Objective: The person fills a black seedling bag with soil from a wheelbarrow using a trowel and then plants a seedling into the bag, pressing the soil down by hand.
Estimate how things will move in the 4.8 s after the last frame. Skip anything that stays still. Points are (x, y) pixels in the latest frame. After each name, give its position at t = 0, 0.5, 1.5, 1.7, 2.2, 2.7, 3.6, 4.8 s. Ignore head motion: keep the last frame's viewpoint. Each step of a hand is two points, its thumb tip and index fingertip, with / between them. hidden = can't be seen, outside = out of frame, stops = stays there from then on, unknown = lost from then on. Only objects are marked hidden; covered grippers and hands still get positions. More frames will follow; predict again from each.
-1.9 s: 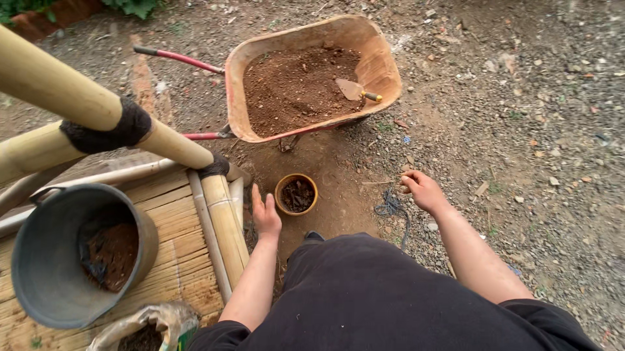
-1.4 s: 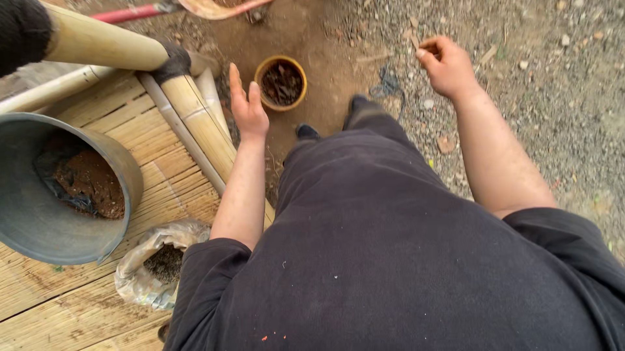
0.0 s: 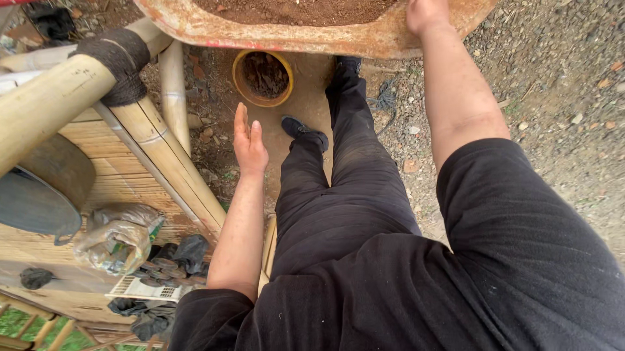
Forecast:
trowel with yellow and grey handle: hidden (348, 12) (182, 322) (176, 329) (115, 311) (106, 302) (92, 288) (102, 279)
left hand: (256, 123)/(240, 105) (224, 173)/(202, 158) (265, 300)/(265, 294) (259, 298)/(259, 292) (207, 297)/(208, 290) (184, 304)/(183, 298) (165, 303)/(163, 297) (138, 265)/(133, 262)

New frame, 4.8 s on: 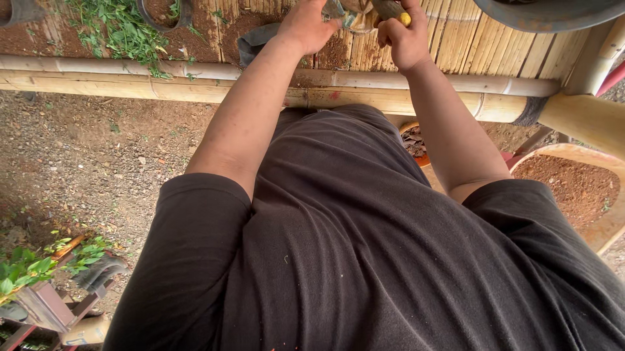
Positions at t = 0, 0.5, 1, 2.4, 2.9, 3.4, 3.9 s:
trowel with yellow and grey handle: (385, 9) (397, 13) (392, 28) (271, 96) (281, 99) (330, 47) (375, 1)
black seedling bag: (255, 44) (255, 44) (255, 44) hidden (273, 58) (251, 44) (251, 44)
right hand: (385, 27)/outside (403, 29)/outside (394, 50)/(391, 22) (290, 121)/(284, 104) (315, 126)/(309, 112) unknown

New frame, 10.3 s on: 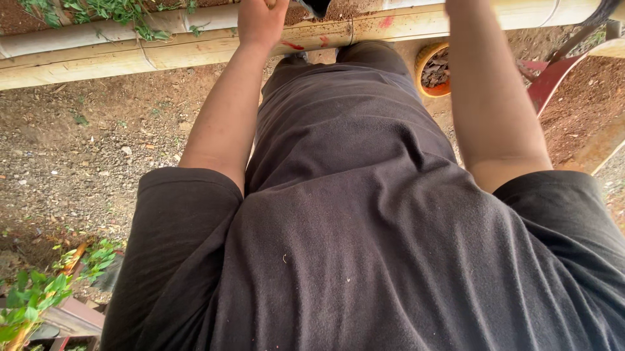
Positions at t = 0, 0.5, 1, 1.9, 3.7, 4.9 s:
black seedling bag: (312, 7) (337, 26) (364, 48) (441, 190) hidden (545, 221)

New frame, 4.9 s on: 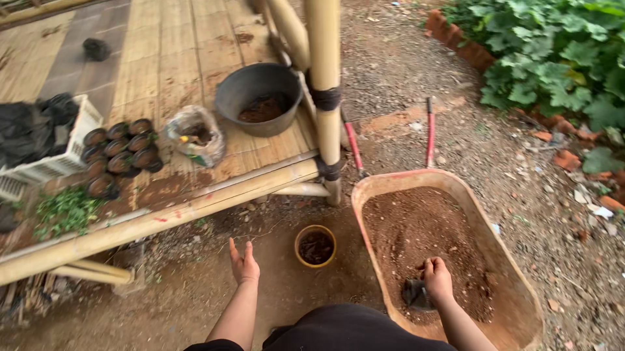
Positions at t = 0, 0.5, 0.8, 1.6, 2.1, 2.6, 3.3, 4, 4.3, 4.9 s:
trowel with yellow and grey handle: (193, 137) (193, 137) (193, 137) (193, 137) (193, 137) (201, 137) (186, 133) (248, 267) outside outside
left hand: (248, 242)/(228, 237) (139, 318)/(119, 322) (99, 334)/(81, 339) (97, 267)/(82, 271) (111, 216)/(105, 219) (109, 177)/(111, 178) (177, 146)/(178, 138) (212, 206)/(219, 196) (233, 240)/(244, 227) (281, 257)/(293, 246)
right hand: (425, 258)/(423, 264) (315, 235)/(321, 229) (283, 240)/(288, 233) (243, 186)/(245, 183) (202, 140)/(209, 144) (205, 140)/(205, 148) (193, 145)/(197, 136) (228, 301)/(232, 305) outside outside

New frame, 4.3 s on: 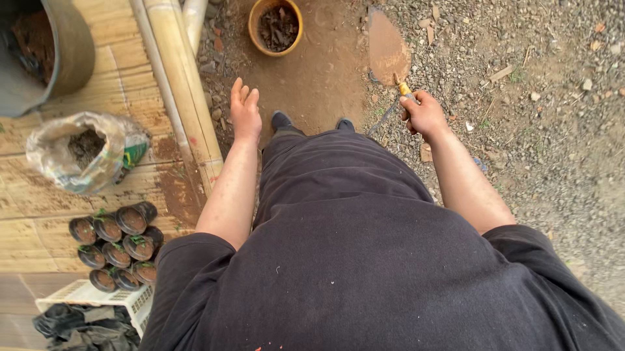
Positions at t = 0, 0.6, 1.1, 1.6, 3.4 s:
trowel with yellow and grey handle: (392, 59) (449, 34) outside outside hidden
left hand: (254, 93)/(238, 80) (286, 26)/(272, 10) outside outside outside
right hand: (401, 98)/(404, 103) (443, 80)/(448, 84) outside outside outside

